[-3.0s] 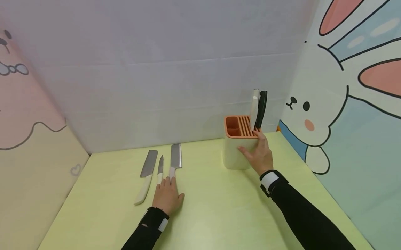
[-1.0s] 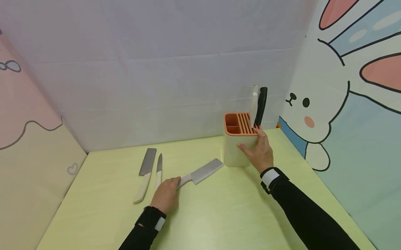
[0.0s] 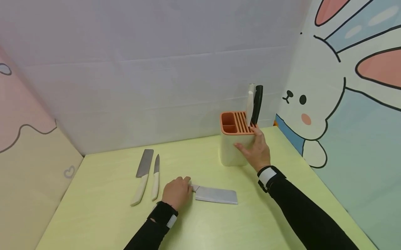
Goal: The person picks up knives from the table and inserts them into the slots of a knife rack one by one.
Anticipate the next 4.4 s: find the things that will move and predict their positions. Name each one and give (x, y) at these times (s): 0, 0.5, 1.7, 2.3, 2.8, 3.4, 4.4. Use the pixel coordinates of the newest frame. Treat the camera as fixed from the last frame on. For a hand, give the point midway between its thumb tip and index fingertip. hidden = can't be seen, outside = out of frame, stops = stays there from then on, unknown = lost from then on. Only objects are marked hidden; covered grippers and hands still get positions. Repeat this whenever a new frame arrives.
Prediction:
steel cleaver with pale pink handle: (200, 192) (206, 192) (180, 182) (194, 176) (196, 154) (202, 108) hidden
left hand: (189, 184) (197, 181) (194, 175) (200, 171) (190, 145) (188, 97) unknown

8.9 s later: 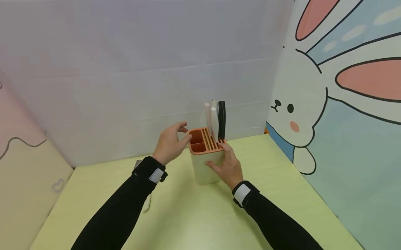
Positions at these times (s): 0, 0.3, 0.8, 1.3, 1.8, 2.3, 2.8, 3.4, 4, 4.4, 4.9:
small paring knife with cream handle: (146, 193) (146, 193) (146, 193) (146, 193) (146, 193) (154, 200) (155, 201) (152, 200) (153, 196) (152, 190) (159, 196)
left hand: (188, 130) (159, 154) (148, 194) (155, 206) (157, 209) (163, 218) (156, 215) (148, 211) (153, 199) (150, 191) (145, 193)

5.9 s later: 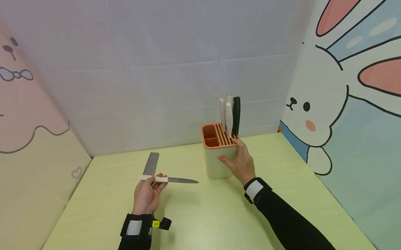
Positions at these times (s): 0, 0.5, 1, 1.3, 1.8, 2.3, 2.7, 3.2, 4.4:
small paring knife with cream handle: (168, 180) (168, 148) (197, 118) (210, 112) (215, 111) (219, 111) (221, 117) (223, 123) (222, 125)
left hand: (152, 174) (155, 136) (194, 104) (210, 98) (217, 100) (224, 106) (224, 112) (226, 120) unknown

